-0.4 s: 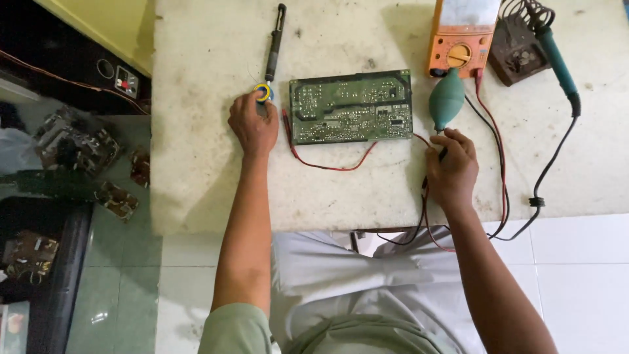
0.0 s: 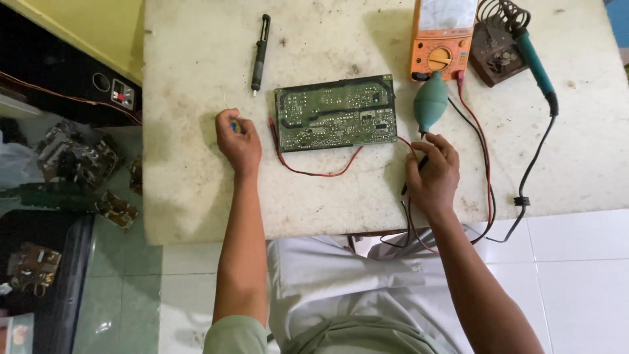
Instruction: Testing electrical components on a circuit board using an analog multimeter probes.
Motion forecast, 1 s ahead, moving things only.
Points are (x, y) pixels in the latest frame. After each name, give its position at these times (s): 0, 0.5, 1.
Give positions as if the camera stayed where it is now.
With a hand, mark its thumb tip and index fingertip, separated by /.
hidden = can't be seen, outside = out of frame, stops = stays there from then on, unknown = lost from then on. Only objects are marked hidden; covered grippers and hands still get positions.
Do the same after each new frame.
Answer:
small yellow and blue solder spool: (235, 126) (287, 191) (287, 188)
green circuit board: (335, 113) (335, 113) (324, 131)
left hand: (240, 119)/(237, 114) (297, 179)/(289, 168) (296, 177)/(289, 166)
right hand: (411, 156)/(414, 145) (399, 106)/(407, 78) (389, 114)/(389, 109)

